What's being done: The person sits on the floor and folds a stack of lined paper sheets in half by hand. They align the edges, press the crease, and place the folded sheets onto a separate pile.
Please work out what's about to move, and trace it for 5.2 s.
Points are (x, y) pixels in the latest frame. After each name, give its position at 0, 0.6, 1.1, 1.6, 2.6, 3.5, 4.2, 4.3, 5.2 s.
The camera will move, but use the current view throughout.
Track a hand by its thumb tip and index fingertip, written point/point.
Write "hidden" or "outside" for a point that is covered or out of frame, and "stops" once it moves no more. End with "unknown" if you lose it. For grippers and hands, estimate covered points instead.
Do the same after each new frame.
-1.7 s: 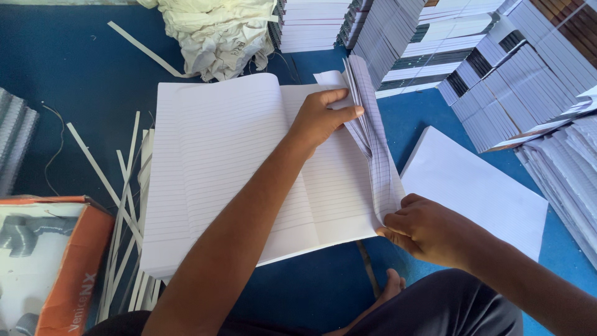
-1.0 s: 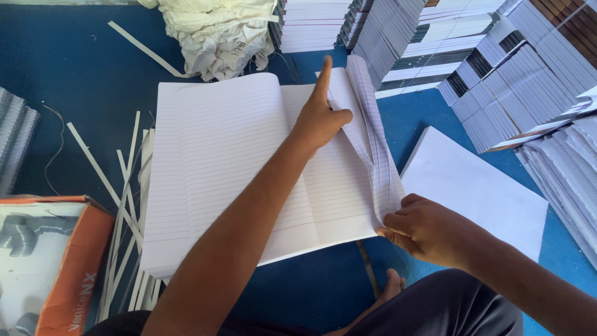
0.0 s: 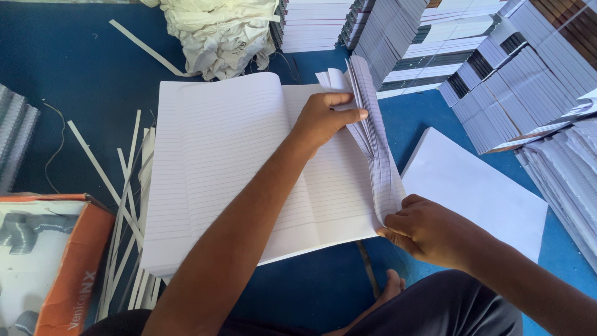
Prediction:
left hand: (365, 115)/(351, 100) (359, 118)/(351, 94) (361, 102)/(352, 94) (360, 102)/(354, 108) (352, 96)/(349, 112) (366, 102)/(344, 105) (364, 108)/(346, 98) (363, 108)/(347, 98) (360, 112)/(356, 112)

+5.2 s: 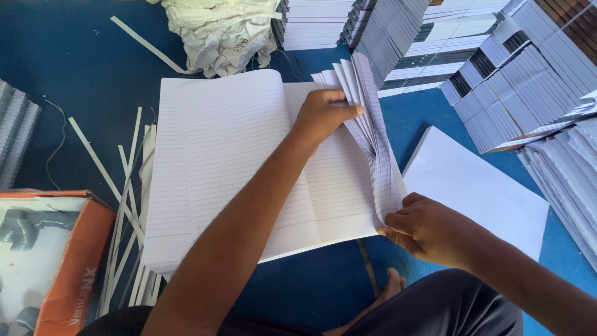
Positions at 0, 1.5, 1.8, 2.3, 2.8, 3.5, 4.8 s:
left hand: (362, 111)/(357, 111) (356, 110)/(344, 84) (355, 107)/(353, 79) (369, 107)/(345, 93) (366, 108)/(346, 92) (362, 109)/(358, 98) (365, 102)/(349, 94)

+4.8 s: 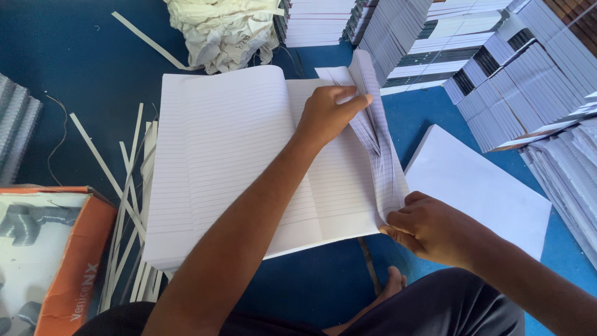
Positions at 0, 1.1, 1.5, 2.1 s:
left hand: (368, 100)/(352, 91) (370, 104)/(351, 92) (368, 104)/(353, 91) (354, 106)/(336, 74)

